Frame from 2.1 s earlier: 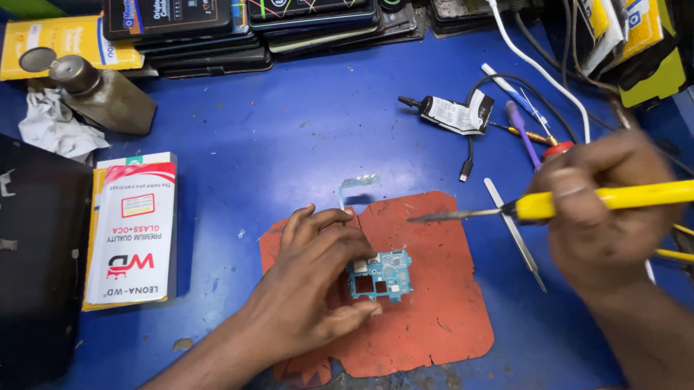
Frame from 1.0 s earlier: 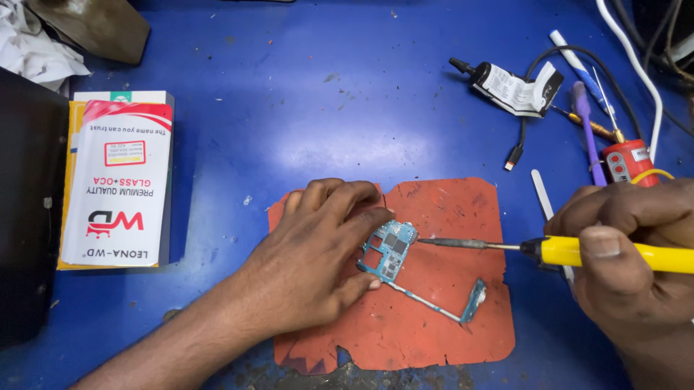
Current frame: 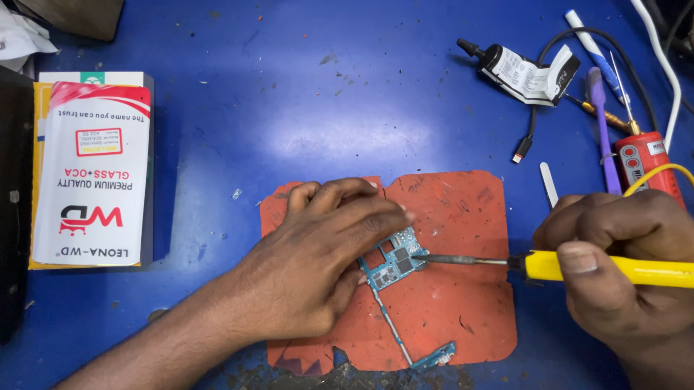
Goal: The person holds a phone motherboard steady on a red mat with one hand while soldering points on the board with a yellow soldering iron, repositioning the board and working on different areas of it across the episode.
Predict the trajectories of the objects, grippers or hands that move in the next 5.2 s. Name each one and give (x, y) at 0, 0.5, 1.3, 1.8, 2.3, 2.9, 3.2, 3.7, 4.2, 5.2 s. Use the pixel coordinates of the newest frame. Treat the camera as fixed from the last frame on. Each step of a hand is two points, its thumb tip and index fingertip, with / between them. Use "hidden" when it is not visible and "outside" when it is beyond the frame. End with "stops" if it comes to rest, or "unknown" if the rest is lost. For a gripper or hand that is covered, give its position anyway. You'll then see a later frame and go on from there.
yellow soldering iron: (569, 266) (570, 267) (568, 261) (571, 256) (563, 253) stops
left hand: (344, 276)/(403, 222) (357, 282)/(388, 235) (359, 280)/(389, 225) (359, 280)/(389, 225) (359, 282)/(392, 227) (360, 273)/(392, 225) (360, 275)/(386, 228) stops
right hand: (569, 246)/(589, 247) (561, 244)/(575, 248) (551, 234)/(568, 240) (561, 228)/(577, 237) (549, 227)/(568, 233) (529, 233)/(553, 235) (531, 230)/(558, 233) (532, 233)/(558, 236) (531, 234)/(557, 237) (518, 234)/(545, 232)

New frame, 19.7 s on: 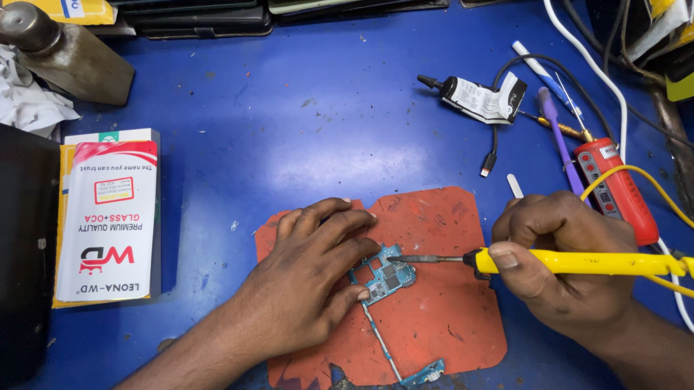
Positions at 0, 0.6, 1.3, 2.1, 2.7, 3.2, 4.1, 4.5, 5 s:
blue phone motherboard: (385, 274) (384, 274) (385, 274) (385, 275) (384, 275) (386, 276) (387, 278) (391, 269) (396, 266)
yellow soldering iron: (534, 261) (533, 261) (534, 262) (535, 264) (534, 264) (553, 255) (567, 252) (563, 255) (550, 279)
left hand: (359, 295)/(373, 250) (359, 296)/(373, 249) (358, 294)/(373, 249) (360, 294)/(373, 250) (359, 295)/(373, 250) (341, 302)/(378, 242) (355, 299)/(378, 240) (379, 307)/(360, 240) (377, 302)/(364, 248)
right hand: (497, 245)/(521, 246) (496, 244)/(519, 245) (497, 245)/(522, 246) (497, 246)/(520, 248) (493, 247)/(518, 248) (526, 235)/(550, 236) (555, 229)/(581, 257) (557, 232)/(580, 249) (535, 257)/(554, 256)

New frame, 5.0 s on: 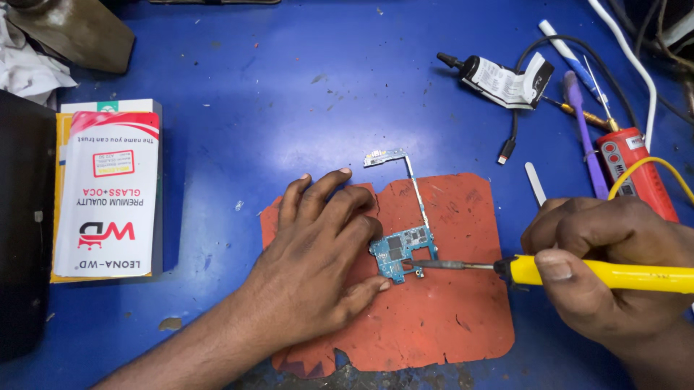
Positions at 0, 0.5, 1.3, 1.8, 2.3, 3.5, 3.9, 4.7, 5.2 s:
yellow soldering iron: (564, 272) (553, 278) stops
right hand: (550, 249)/(569, 249) (531, 256)/(551, 254) (526, 259)/(546, 256) (516, 259)/(539, 257) stops

